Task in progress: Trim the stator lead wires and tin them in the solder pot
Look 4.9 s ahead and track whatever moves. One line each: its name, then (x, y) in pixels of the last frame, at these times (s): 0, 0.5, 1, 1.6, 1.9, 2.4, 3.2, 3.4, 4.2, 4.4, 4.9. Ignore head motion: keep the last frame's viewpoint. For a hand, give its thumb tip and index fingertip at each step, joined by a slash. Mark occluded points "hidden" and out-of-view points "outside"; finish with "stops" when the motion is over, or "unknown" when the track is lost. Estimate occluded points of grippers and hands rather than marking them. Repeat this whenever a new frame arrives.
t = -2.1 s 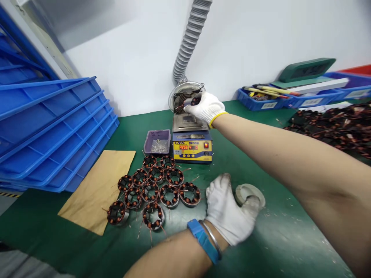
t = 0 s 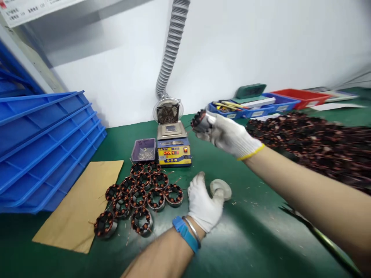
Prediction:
copper-wound stator: (201, 121) (340, 259) outside (303, 254) (295, 248) (292, 245) (297, 269) outside outside outside (247, 265)
left hand: (218, 191)/(202, 173) (209, 198)/(202, 177) (214, 205)/(208, 186) (267, 255)/(254, 216) (265, 254)/(254, 216) (265, 256)/(252, 217) (259, 246)/(255, 225) (258, 243)/(254, 226) outside/(299, 252) (299, 275)/(292, 256) (257, 272)/(247, 242)
right hand: (203, 115)/(201, 115) (316, 272)/(355, 233) outside (327, 273)/(291, 238) (317, 259)/(282, 235) (314, 256)/(281, 232) outside/(301, 250) outside/(303, 257) outside/(303, 260) outside/(295, 256) (341, 267)/(352, 226)

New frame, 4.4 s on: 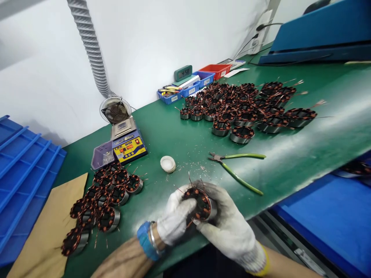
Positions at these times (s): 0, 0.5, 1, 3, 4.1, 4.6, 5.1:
copper-wound stator: (199, 205) (186, 209) (186, 199) (178, 198) (256, 188) (354, 203) outside
green-handled wire cutters: (231, 164) (231, 164) (231, 171) (224, 172) (252, 166) stops
left hand: (199, 199)/(203, 189) (188, 211)/(189, 194) (188, 193)/(185, 184) (182, 195)/(174, 183) (223, 161)/(233, 173) outside/(353, 181) unknown
right hand: (197, 219)/(203, 188) (239, 181)/(243, 153) (249, 181)/(250, 174) (231, 185)/(221, 169) (246, 198)/(243, 167) (319, 217)/(312, 170) outside

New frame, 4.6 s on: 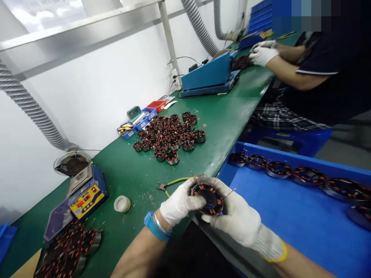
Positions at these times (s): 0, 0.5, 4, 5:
copper-wound stator: (207, 198) (237, 187) hidden hidden
copper-wound stator: (172, 158) (172, 158) (159, 201) (148, 243)
left hand: (206, 202)/(209, 182) (257, 207)/(233, 170) (140, 239)/(132, 209) (124, 243)/(124, 250)
right hand: (203, 214)/(196, 180) (227, 203)/(218, 171) (156, 211)/(155, 209) unknown

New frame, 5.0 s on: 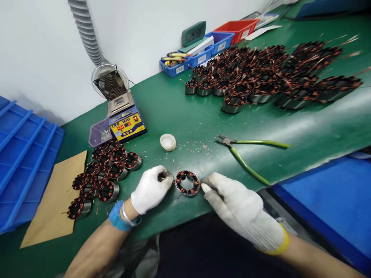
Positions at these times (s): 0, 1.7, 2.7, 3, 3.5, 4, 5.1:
copper-wound stator: (187, 183) (188, 183) (189, 183) (187, 182) (192, 185) (186, 211) (189, 211)
left hand: (169, 176)/(168, 181) (187, 181)/(189, 184) (190, 183)/(189, 186) (189, 181)/(190, 186) (197, 195)/(192, 185) (194, 224)/(196, 218) (191, 212)/(192, 204)

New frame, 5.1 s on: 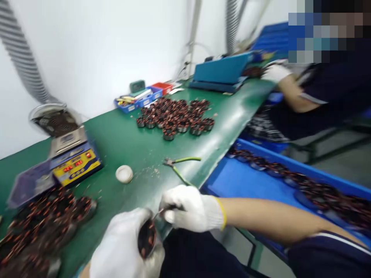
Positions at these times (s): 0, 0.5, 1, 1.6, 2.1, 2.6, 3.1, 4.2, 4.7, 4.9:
copper-wound stator: (147, 238) (153, 228) (144, 216) (149, 209) (152, 206) (154, 205) (153, 206) (152, 208) (149, 209) (149, 210)
right hand: (164, 221)/(163, 219) (167, 216)/(166, 214) (169, 210)/(168, 203) (159, 214)/(158, 205) (162, 201)/(159, 201) (165, 203)/(159, 200) (166, 206)/(160, 203) (162, 201)/(162, 208) (160, 207)/(162, 210) (162, 208)/(163, 207)

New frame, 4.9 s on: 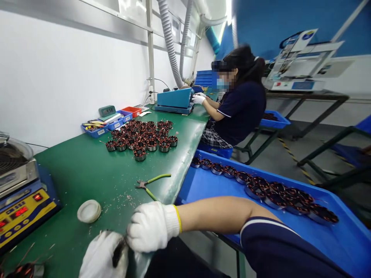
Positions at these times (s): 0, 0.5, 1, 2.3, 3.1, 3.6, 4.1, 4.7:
copper-wound stator: (118, 253) (115, 243) (113, 250) (118, 250) (121, 250) (121, 251) (121, 247) (106, 255)
right hand: (133, 245)/(136, 243) (134, 228)/(138, 229) (132, 254)/(133, 250) unknown

